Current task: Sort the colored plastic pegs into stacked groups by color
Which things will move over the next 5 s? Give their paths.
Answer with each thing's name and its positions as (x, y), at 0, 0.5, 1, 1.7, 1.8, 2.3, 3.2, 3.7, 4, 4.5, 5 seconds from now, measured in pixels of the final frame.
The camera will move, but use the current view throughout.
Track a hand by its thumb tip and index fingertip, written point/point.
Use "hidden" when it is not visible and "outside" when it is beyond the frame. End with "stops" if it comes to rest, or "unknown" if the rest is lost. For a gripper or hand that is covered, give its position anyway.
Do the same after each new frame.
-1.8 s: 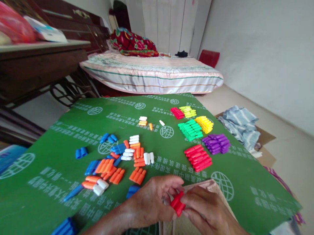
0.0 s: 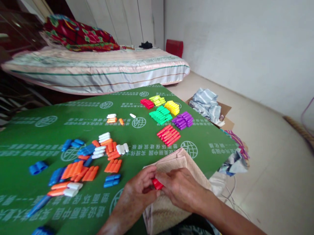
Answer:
small bunch of red pegs: (158, 183) (161, 181) (161, 182) (160, 182) (160, 182) (160, 182) (160, 181) (170, 155) (174, 131) (170, 130) (169, 130)
left hand: (161, 192)/(158, 169) (163, 189)/(159, 172) (162, 188)/(161, 173) (162, 187)/(161, 173) (161, 187)/(161, 173) (161, 188)/(161, 174) (161, 188)/(161, 174) (159, 191)/(160, 179) (157, 194)/(159, 181) stops
right hand: (163, 189)/(157, 180) (164, 188)/(158, 178) (164, 188)/(158, 179) (164, 187)/(158, 179) (164, 187)/(158, 179) (164, 187)/(158, 180) (164, 187)/(157, 179) (175, 159)/(171, 156) (179, 134)/(175, 131) (177, 132)/(173, 132) (177, 133)/(171, 133)

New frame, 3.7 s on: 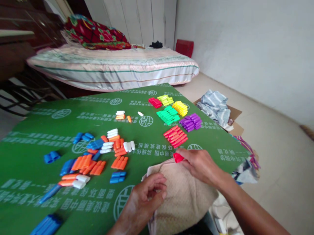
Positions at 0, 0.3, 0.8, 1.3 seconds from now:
small bunch of red pegs: (178, 157) (184, 132) (180, 131) (179, 130)
right hand: (181, 161)/(178, 157) (187, 136)/(183, 132) (185, 133)/(181, 133) (184, 134)/(178, 133)

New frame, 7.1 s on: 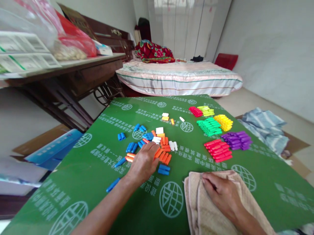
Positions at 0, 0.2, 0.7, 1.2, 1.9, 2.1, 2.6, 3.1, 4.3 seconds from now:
bunch of orange pegs: (158, 153) (170, 162) (183, 172) (183, 175) (181, 170) stops
small bunch of white pegs: (156, 140) (156, 140) (156, 140) (156, 140) (158, 142) (153, 140) (134, 134) hidden hidden
left hand: (156, 157)/(160, 149) (166, 167)/(173, 156) (178, 178)/(188, 161) (180, 182)/(185, 162) (156, 146)/(160, 142) (152, 145)/(155, 139) (139, 136)/(136, 133) (143, 143)/(141, 138) (148, 139)/(144, 138)
right hand: (206, 179)/(200, 178) (206, 180)/(200, 179) (190, 177)/(183, 166) (186, 177)/(181, 171) stops

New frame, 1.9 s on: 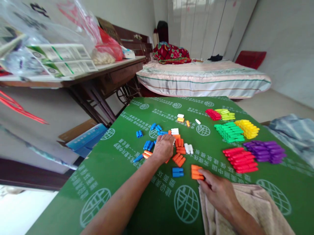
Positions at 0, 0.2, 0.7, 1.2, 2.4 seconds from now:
small bunch of white pegs: (174, 141) (169, 138) (152, 131) hidden hidden
left hand: (171, 145)/(175, 141) (168, 143)/(170, 138) (155, 134)/(153, 130) (159, 141)/(157, 136) (164, 138)/(160, 136)

